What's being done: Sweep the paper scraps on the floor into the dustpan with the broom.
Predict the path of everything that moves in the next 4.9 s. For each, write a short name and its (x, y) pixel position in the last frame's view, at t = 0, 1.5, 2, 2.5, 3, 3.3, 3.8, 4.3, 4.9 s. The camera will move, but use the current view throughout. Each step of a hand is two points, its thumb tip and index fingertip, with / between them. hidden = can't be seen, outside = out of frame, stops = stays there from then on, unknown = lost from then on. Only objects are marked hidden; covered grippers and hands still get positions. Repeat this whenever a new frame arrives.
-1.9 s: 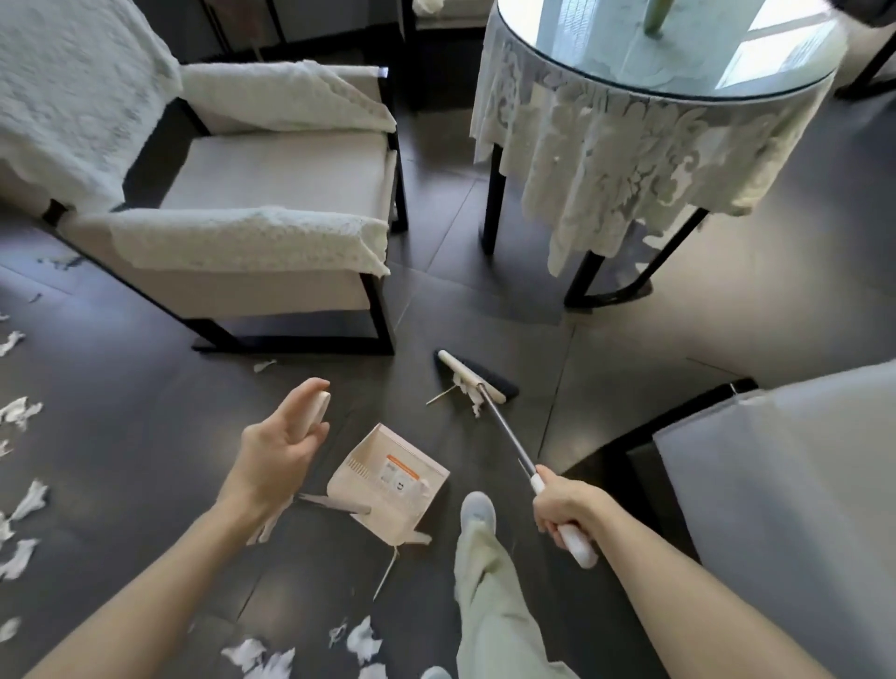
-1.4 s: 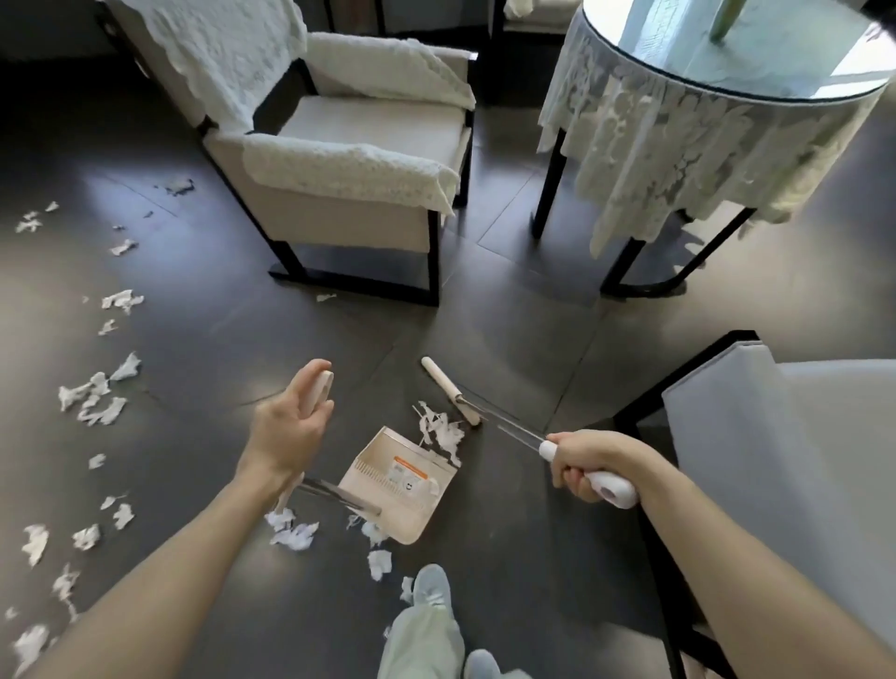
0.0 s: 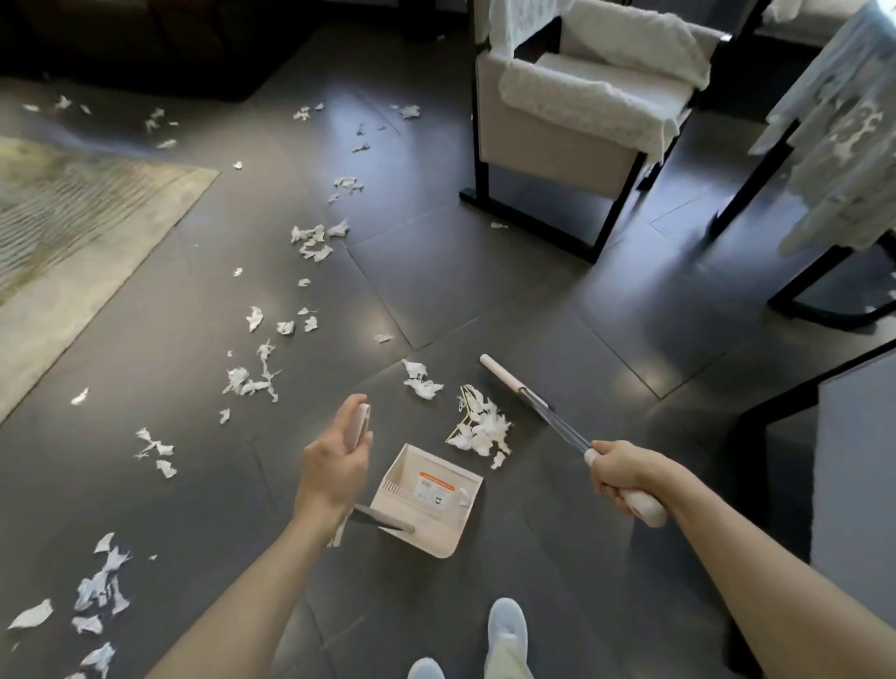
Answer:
white-handled broom: (549, 416) (464, 536) (384, 369) (349, 331) (252, 421) (25, 540) outside outside outside
beige long-handled dustpan: (427, 500) (392, 573) (286, 519) (278, 409) (220, 491) (41, 675) outside outside outside
pile of paper scraps with small sticks: (480, 427) (388, 542) (296, 504) (282, 409) (220, 474) (78, 634) outside outside outside
cluster of torn white paper scraps: (101, 585) (101, 585) (101, 585) (101, 585) (101, 585) (101, 585) (101, 585) outside hidden
left hand: (368, 432)/(370, 400) (349, 481)/(352, 442) (210, 469)/(203, 437) (204, 382)/(194, 356) (118, 449)/(100, 416) outside outside outside outside
right hand: (600, 472)/(582, 461) (538, 592)/(514, 544) (439, 413)/(430, 411) (392, 356)/(390, 368) (324, 406)/(303, 412) (130, 495)/(102, 502) outside outside outside

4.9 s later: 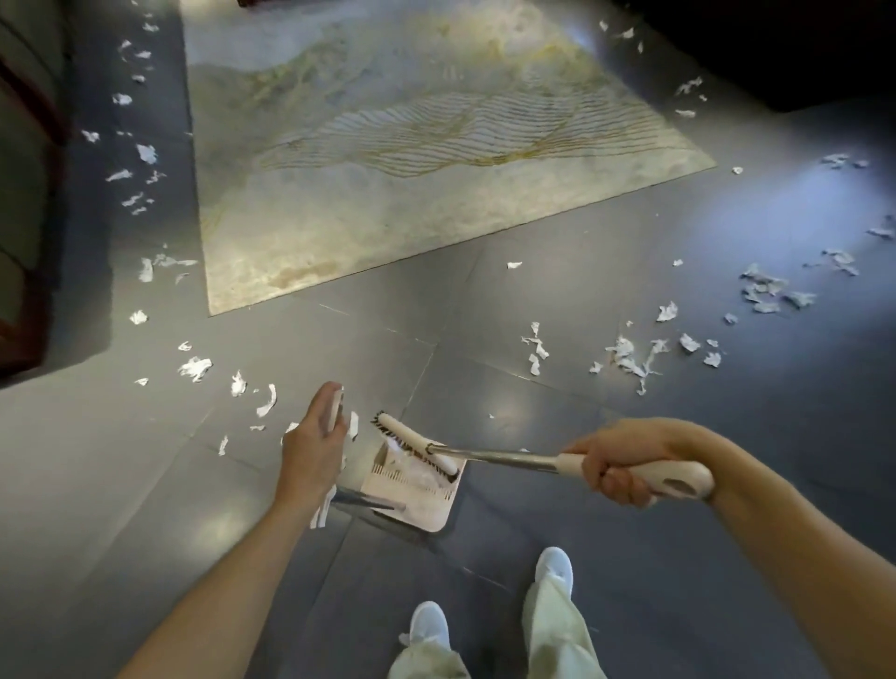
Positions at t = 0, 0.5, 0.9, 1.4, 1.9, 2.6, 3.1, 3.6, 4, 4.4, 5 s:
white-handled broom: (497, 458) (625, 427) (541, 445) (538, 455) outside outside outside outside outside outside (563, 492)
beige long-handled dustpan: (413, 487) (494, 458) (464, 431) (467, 425) (613, 644) outside outside outside outside (563, 632) (515, 464)
pile of paper scraps with small sticks: (410, 463) (502, 447) (472, 422) (476, 416) (623, 649) outside outside outside outside (571, 629) (520, 458)
left hand: (343, 414)/(344, 392) (443, 385)/(450, 358) (435, 348)/(445, 324) (456, 346)/(470, 329) (604, 533)/(650, 531) outside outside outside (653, 659)/(691, 644) (549, 510)/(577, 499) (519, 372)/(534, 355)
right hand: (593, 484)/(564, 478) (689, 489)/(666, 481) (561, 507)/(545, 508) (561, 532)/(551, 511) outside outside outside outside outside outside (546, 601)/(547, 586)

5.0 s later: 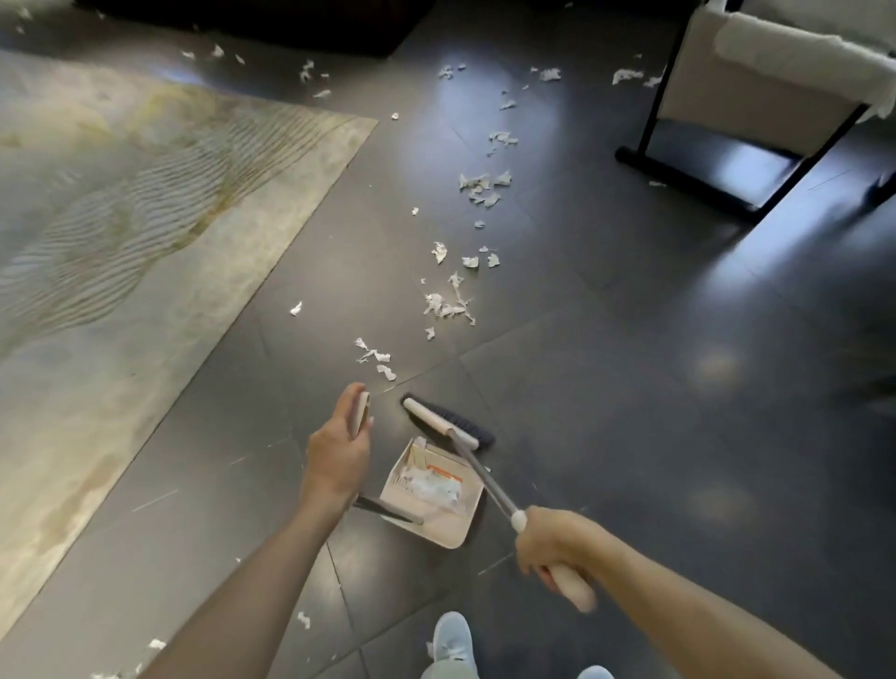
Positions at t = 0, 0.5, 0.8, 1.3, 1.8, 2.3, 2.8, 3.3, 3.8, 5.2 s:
white-handled broom: (483, 473) (531, 346) (522, 245) (454, 246) (361, 264) (310, 211) (275, 170) (223, 215) (197, 197) (395, 90)
beige long-handled dustpan: (433, 493) (456, 382) (452, 337) (338, 313) (297, 278) (271, 265) (225, 231) (184, 253) (161, 237) (363, 97)
pile of paper scraps with small sticks: (433, 484) (457, 372) (448, 329) (337, 307) (296, 271) (271, 253) (222, 224) (182, 246) (165, 226) (366, 89)
clump of shredded white paper scraps: (448, 304) (448, 304) (448, 304) (422, 231) (315, 249) hidden hidden hidden hidden hidden
left hand: (368, 419)/(367, 395) (392, 345)/(394, 320) (372, 319)/(364, 298) (250, 308)/(245, 282) (234, 234)/(233, 220) (200, 231)/(196, 214) (141, 208)/(137, 195) (106, 217)/(103, 203) (115, 190)/(115, 172) (368, 55)/(372, 47)
right hand: (543, 568)/(534, 552) (617, 407)/(589, 397) (581, 288)/(567, 284) (487, 274)/(485, 284) (403, 290)/(401, 300) (360, 220)/(353, 240) (305, 187)/(307, 196) (260, 238)/(258, 242) (226, 211)/(228, 223) (413, 99)/(408, 108)

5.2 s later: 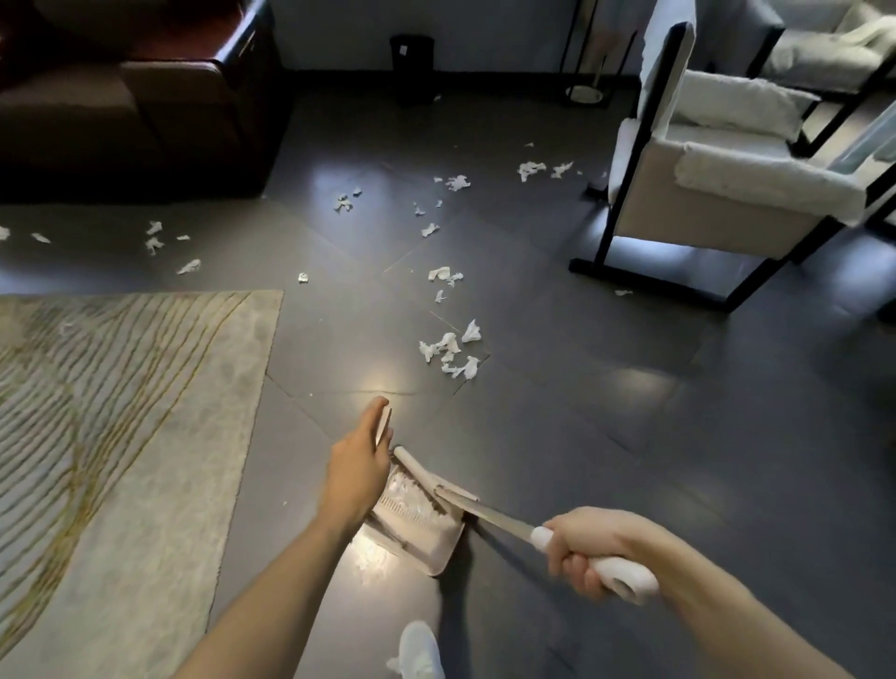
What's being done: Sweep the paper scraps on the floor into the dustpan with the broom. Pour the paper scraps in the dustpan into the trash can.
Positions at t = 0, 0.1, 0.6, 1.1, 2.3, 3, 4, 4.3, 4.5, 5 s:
white-handled broom: (487, 514) (485, 502) (432, 389) (431, 358) (455, 251) (444, 85) outside outside outside outside
beige long-handled dustpan: (414, 521) (408, 513) (358, 470) (372, 387) (408, 255) (395, 138) outside outside outside outside
pile of paper scraps with small sticks: (410, 497) (403, 491) (354, 457) (365, 387) (411, 267) (400, 148) outside outside outside outside
left hand: (388, 426)/(384, 399) (382, 427)/(378, 400) (291, 413)/(284, 390) (307, 330)/(300, 314) (382, 199)/(380, 188) (345, 98)/(340, 88) outside outside outside outside
right hand: (560, 567)/(534, 557) (570, 551)/(538, 538) (486, 423)/(469, 424) (488, 366)/(462, 370) (489, 267)/(475, 277) (490, 96)/(478, 92) (389, 15)/(386, 9) outside outside outside

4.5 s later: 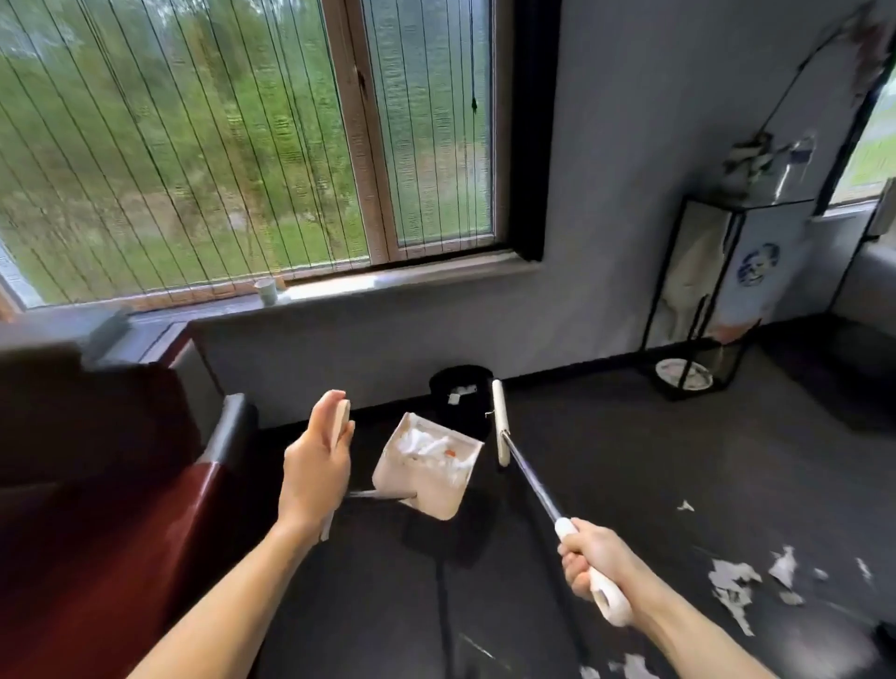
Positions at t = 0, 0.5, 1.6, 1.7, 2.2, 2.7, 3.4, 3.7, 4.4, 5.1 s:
white-handled broom: (532, 479) (499, 366) (539, 337) (538, 337) (532, 329) (519, 338) (512, 357) (509, 338) (513, 349) (505, 331)
beige long-handled dustpan: (427, 466) (406, 308) (446, 299) (449, 298) (445, 291) (456, 292) (438, 312) (435, 285) (433, 305) (433, 276)
pile of paper scraps with small sticks: (433, 449) (412, 306) (456, 308) (460, 309) (454, 305) (459, 310) (440, 329) (439, 320) (453, 400) (453, 400)
left hand: (349, 427)/(346, 399) (382, 278)/(389, 255) (464, 334)/(467, 309) (461, 332)/(465, 312) (453, 350)/(445, 354) (449, 347)/(445, 344) (443, 370)/(433, 355) (433, 349)/(415, 351) (416, 399)/(420, 383) (432, 290)/(430, 284)
right hand: (565, 555)/(569, 541) (506, 425)/(509, 404) (541, 385)/(541, 369) (540, 384)/(539, 370) (532, 376)/(536, 357) (519, 382)/(525, 368) (509, 402)/(509, 389) (508, 382)/(514, 368) (507, 392)/(511, 378) (503, 369)/(510, 359)

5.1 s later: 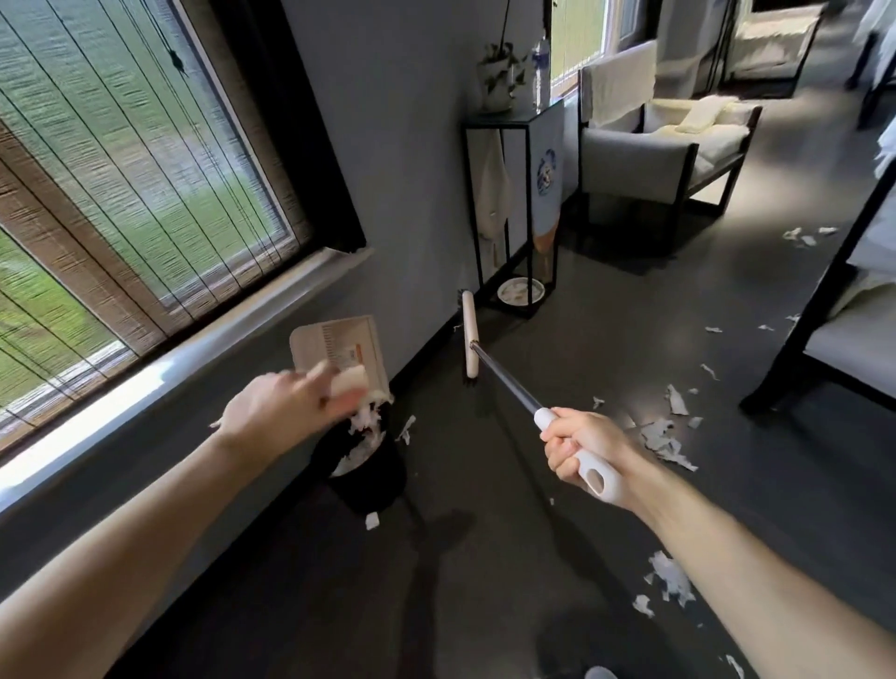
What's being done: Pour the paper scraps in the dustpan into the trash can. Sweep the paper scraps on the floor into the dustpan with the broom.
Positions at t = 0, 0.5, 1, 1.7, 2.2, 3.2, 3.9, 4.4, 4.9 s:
white-handled broom: (507, 381) (597, 336) (680, 272) (685, 177) (729, 132) (837, 94) (841, 123) (794, 142) (795, 124)
beige long-handled dustpan: (340, 356) (533, 422) (658, 337) (637, 209) (686, 151) (773, 109) (781, 112) (756, 118) (735, 127)
small bunch of white paper scraps: (805, 235) (805, 235) (805, 235) (805, 235) (805, 235) (805, 235) (809, 190) (771, 165) (764, 117)
left hand: (361, 383)/(334, 368) (466, 321)/(450, 344) (620, 265)/(614, 234) (646, 164)/(647, 152) (693, 115)/(695, 104) (769, 96)/(773, 90) (759, 101)/(761, 97) (758, 105)/(761, 100) (728, 115)/(733, 107)
right hand: (540, 435)/(548, 418) (632, 393)/(618, 375) (701, 311)/(687, 298) (688, 203)/(697, 191) (730, 152)/(733, 142) (839, 106)/(843, 97) (842, 128)/(843, 135) (806, 142)/(802, 152) (806, 129)/(801, 132)

